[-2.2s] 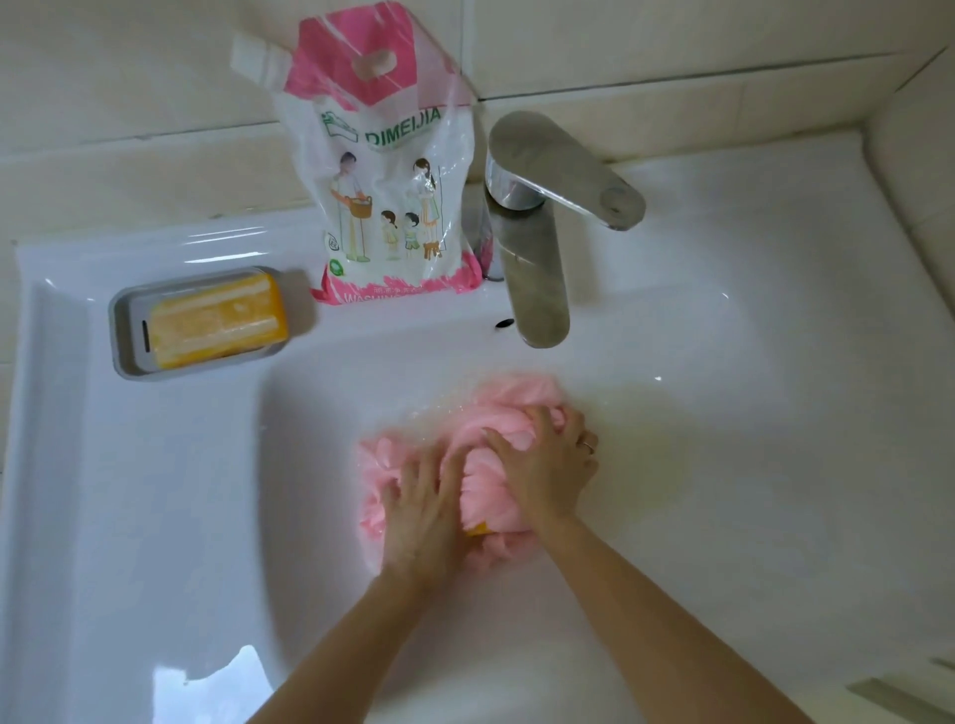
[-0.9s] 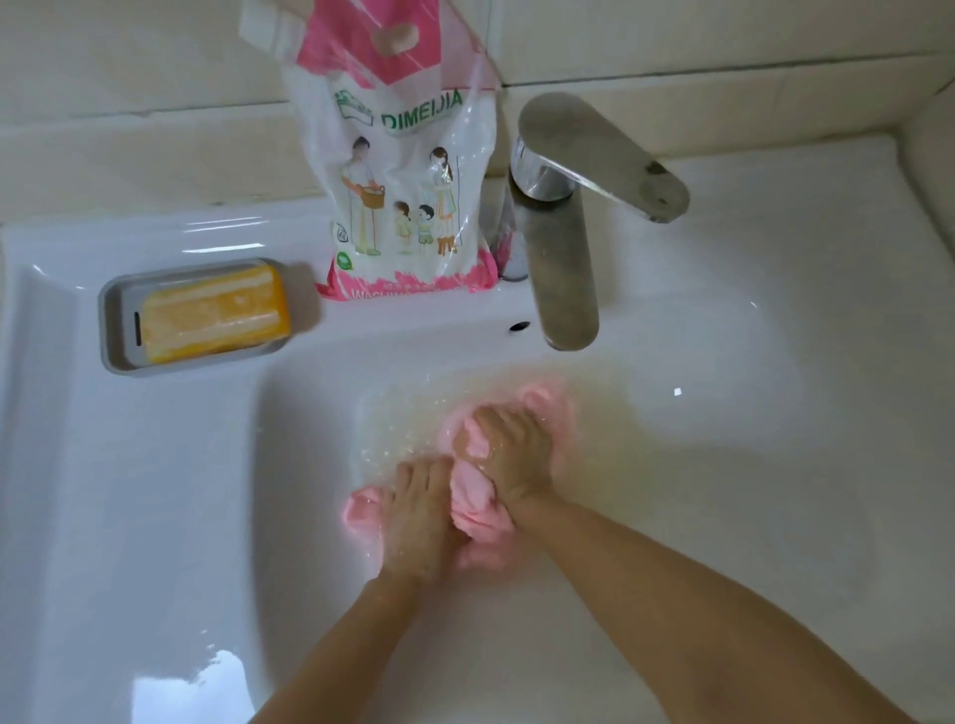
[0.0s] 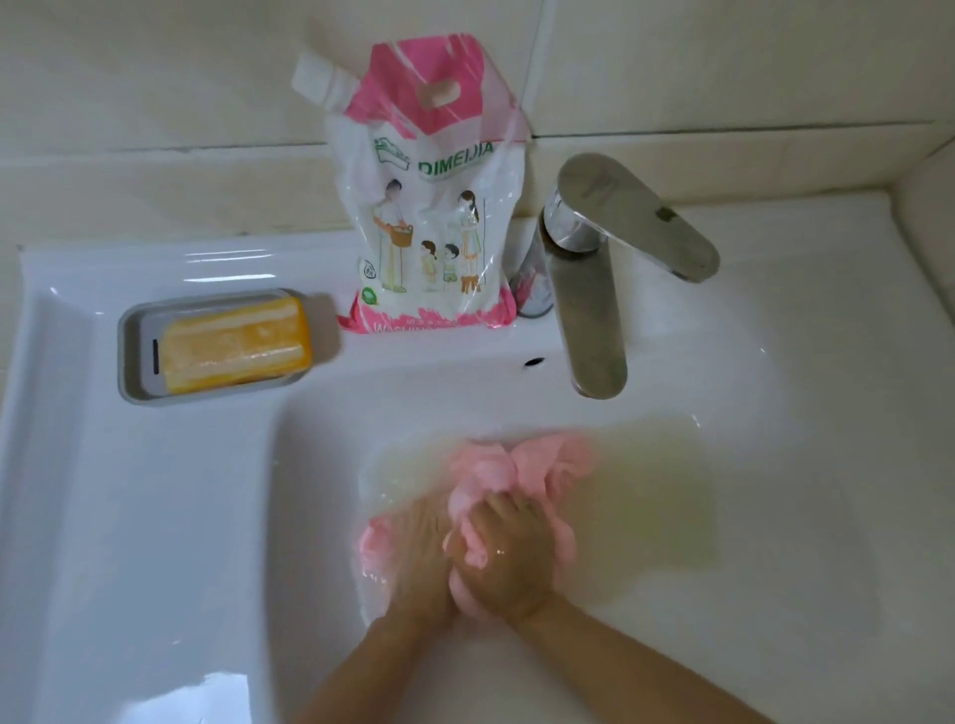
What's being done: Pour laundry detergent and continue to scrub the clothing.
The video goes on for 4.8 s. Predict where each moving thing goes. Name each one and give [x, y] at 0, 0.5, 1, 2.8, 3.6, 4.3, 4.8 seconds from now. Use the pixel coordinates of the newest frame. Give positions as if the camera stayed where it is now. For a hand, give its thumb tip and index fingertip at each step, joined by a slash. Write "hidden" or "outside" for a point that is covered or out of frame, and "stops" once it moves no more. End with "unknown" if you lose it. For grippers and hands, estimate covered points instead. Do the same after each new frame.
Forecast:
pink garment: [485, 508] [494, 516] [490, 517] [485, 537] stops
left hand: [462, 539]/[466, 518] [477, 513]/[484, 514] [469, 587]/[438, 508] [466, 506]/[448, 453] [463, 461]/[467, 476] [465, 468]/[469, 482] [480, 460]/[473, 496]
right hand: [460, 529]/[470, 527] [464, 512]/[474, 521] [531, 443]/[557, 417] [498, 452]/[496, 449] [495, 467]/[484, 491] [512, 462]/[504, 485] [494, 463]/[489, 489]

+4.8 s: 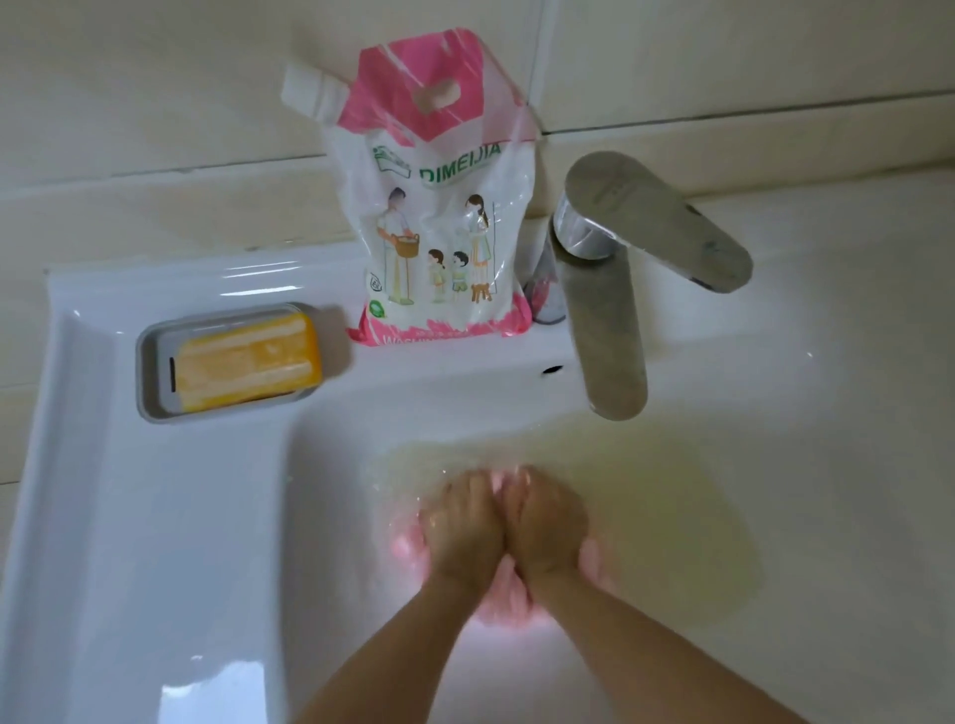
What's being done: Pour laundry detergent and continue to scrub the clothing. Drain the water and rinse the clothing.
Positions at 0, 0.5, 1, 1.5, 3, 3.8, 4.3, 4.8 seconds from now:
pink garment: [503, 552] [498, 552] [500, 552] [504, 547] [488, 572] [478, 541] [477, 540] [450, 558]
left hand: [497, 468]/[491, 503] [491, 495]/[485, 510] [495, 510]/[489, 486] [488, 522]/[494, 467] [492, 555]/[486, 516] [485, 467]/[477, 502] [481, 485]/[471, 487] [394, 511]/[387, 515]
right hand: [511, 470]/[507, 496] [511, 492]/[508, 498] [512, 505]/[511, 498] [569, 460]/[545, 482] [511, 521]/[517, 502] [507, 457]/[507, 488] [507, 480]/[506, 485] [556, 530]/[547, 525]

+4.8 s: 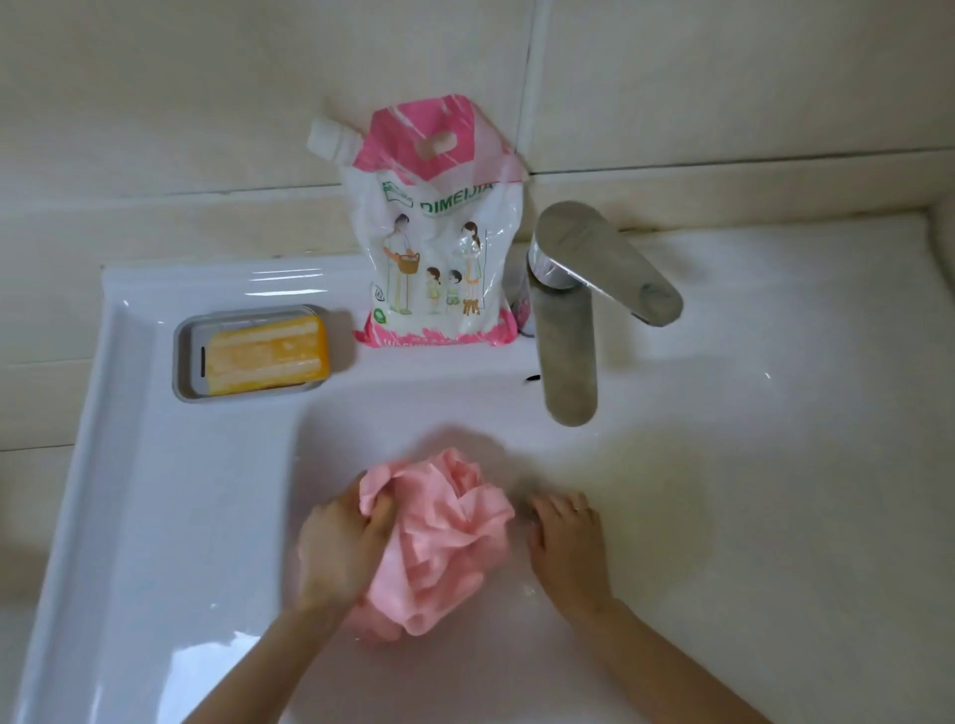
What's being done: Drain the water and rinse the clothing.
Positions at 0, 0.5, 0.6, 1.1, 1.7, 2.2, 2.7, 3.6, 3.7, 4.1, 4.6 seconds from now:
pink garment: [430, 540] [403, 574] [401, 576] [408, 579] [409, 582] [410, 655] [406, 635] [420, 617] [419, 618] [443, 620] [440, 618]
chrome faucet lever: [606, 261] [606, 261] [606, 261] [606, 261] [606, 261] [606, 261] [606, 261] [606, 261] [606, 261] [606, 261] [587, 230]
left hand: [383, 495]/[379, 499] [351, 551]/[346, 510] [374, 553]/[350, 504] [400, 558]/[347, 503] [394, 572]/[346, 525] outside/[429, 614] [449, 652]/[426, 581] [447, 630]/[430, 605] [448, 632]/[433, 589] [437, 649]/[418, 554] [434, 644]/[396, 553]
right hand: [531, 525]/[525, 521] [559, 541]/[559, 527] [587, 561]/[580, 549] [591, 591]/[586, 561] [534, 508]/[548, 504] [395, 540]/[411, 497] [404, 594]/[406, 556] [441, 550]/[439, 555] [438, 552]/[448, 543] [589, 528]/[571, 519] [679, 322]/[633, 289]

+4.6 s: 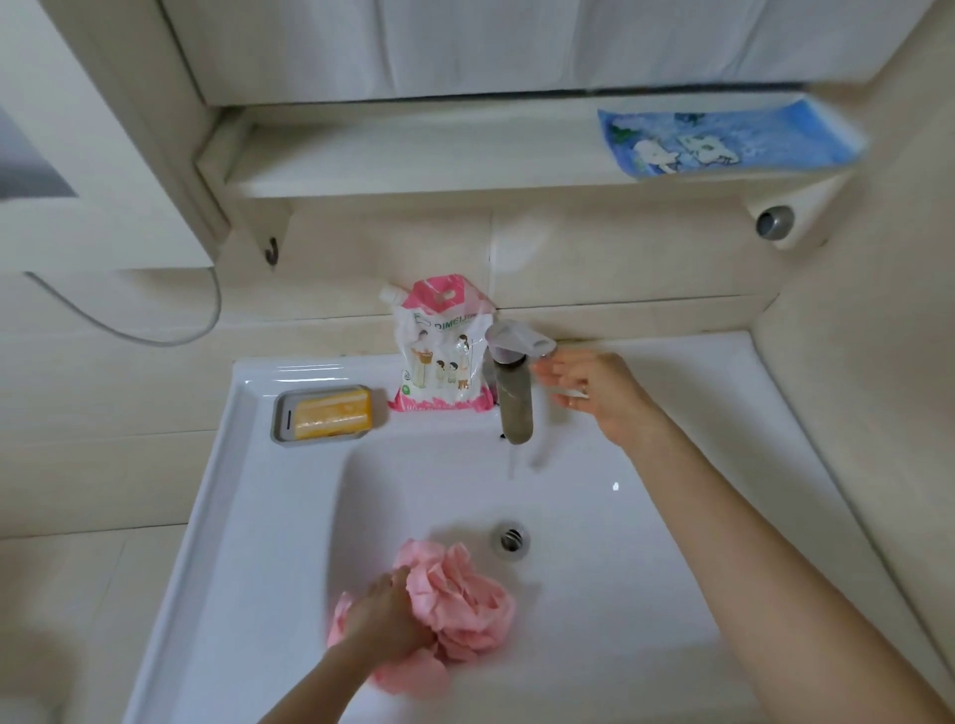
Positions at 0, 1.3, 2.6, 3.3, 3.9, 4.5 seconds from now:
pink garment: [437, 612] [440, 618] [497, 563] [506, 591] stops
left hand: [432, 626]/[406, 565] [434, 635]/[429, 577] [508, 590]/[492, 525] [493, 572]/[495, 574] [523, 615]/[500, 549] [496, 597]/[492, 579]
right hand: [561, 379]/[538, 363] [525, 573]/[518, 537] [518, 600]/[510, 549] [533, 564]/[533, 560] [494, 576]/[507, 530] [507, 534]/[512, 553]

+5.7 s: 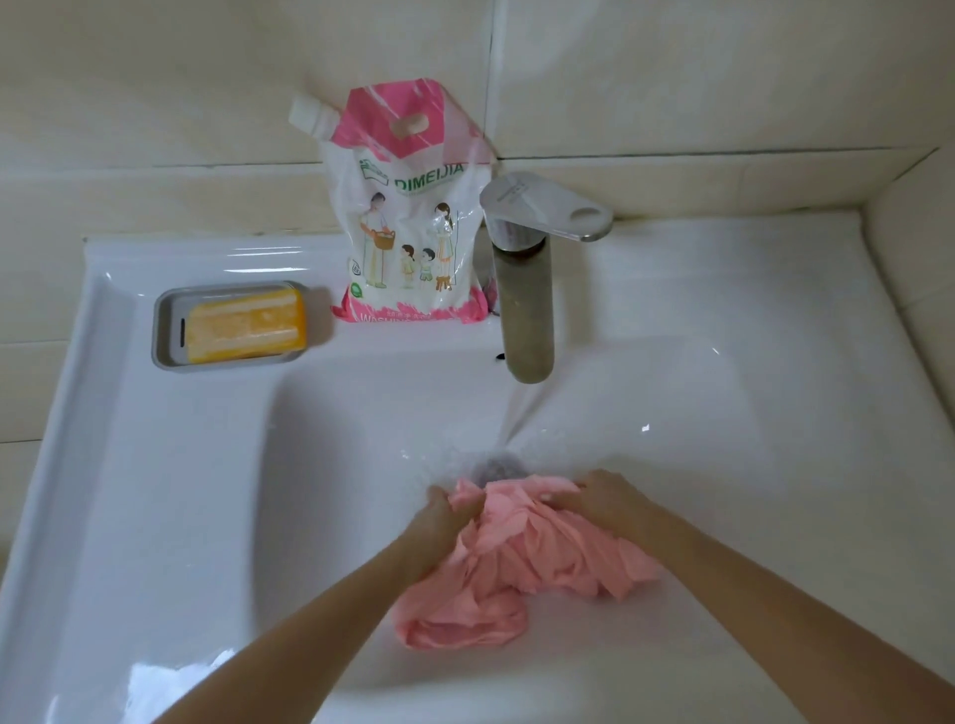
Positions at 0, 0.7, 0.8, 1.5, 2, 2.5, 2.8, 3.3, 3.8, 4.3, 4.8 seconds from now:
pink garment: [515, 555] [509, 561] [508, 560] [510, 554] [510, 559] [508, 558] [507, 557] [512, 556] [508, 546] [505, 522] [508, 522]
left hand: [497, 498]/[477, 512] [531, 571]/[505, 519] [531, 563]/[502, 508] [533, 544]/[518, 493] [538, 568]/[520, 487] [550, 564]/[536, 490] [548, 561]/[540, 484] [541, 564]/[527, 494] [508, 600]/[492, 513] [488, 497]/[490, 495] [480, 542]/[482, 488]
right hand: [540, 501]/[566, 508] [505, 509]/[507, 500] [500, 506]/[498, 483] [509, 489]/[504, 469] [511, 468]/[531, 481] [531, 467]/[533, 475] [527, 465]/[529, 476] [513, 466]/[521, 473] [509, 570]/[510, 491] [500, 502]/[510, 486] [520, 525]/[515, 466]

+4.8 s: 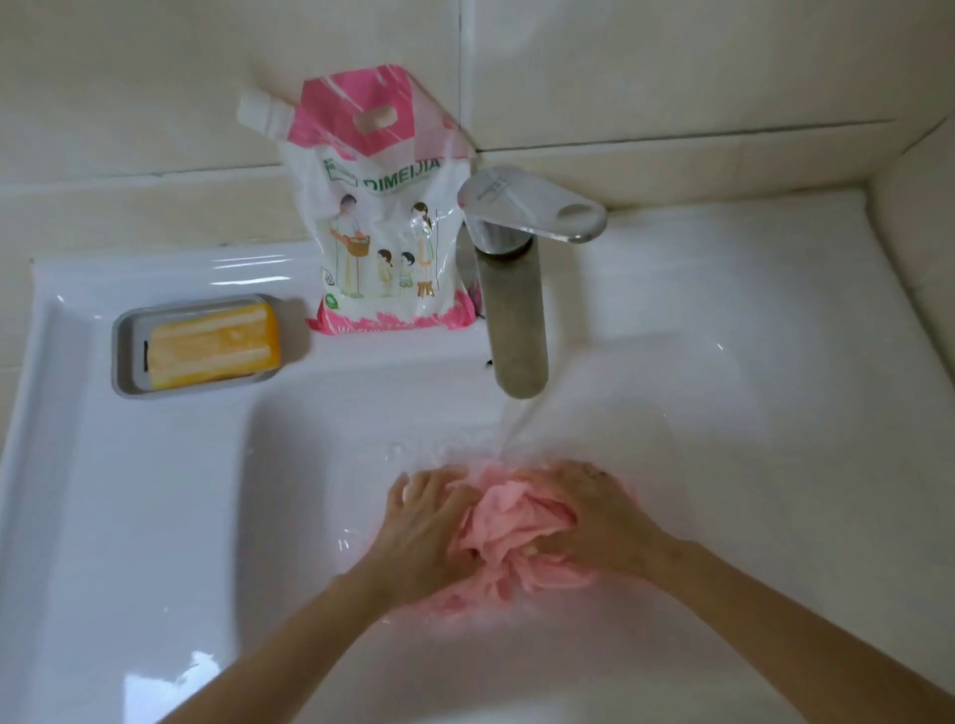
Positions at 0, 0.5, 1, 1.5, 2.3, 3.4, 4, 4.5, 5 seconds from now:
pink garment: [507, 534] [516, 532] [505, 526] [515, 529] [505, 513] [497, 515] [483, 515] [492, 511] [504, 515]
left hand: [478, 558]/[479, 499] [499, 614]/[493, 523] [486, 625]/[479, 522] [468, 494]/[443, 471] [494, 539]/[489, 496] [462, 533]/[468, 494] [482, 575]/[467, 483] [437, 485]/[449, 482] [472, 533]/[458, 442]
right hand: [520, 538]/[511, 474] [609, 321]/[625, 205] [538, 596]/[530, 474] [558, 478]/[576, 443] [487, 485]/[497, 471] [479, 482]/[491, 470] [505, 517]/[489, 459] [497, 478]/[497, 472] [504, 476]/[492, 428]

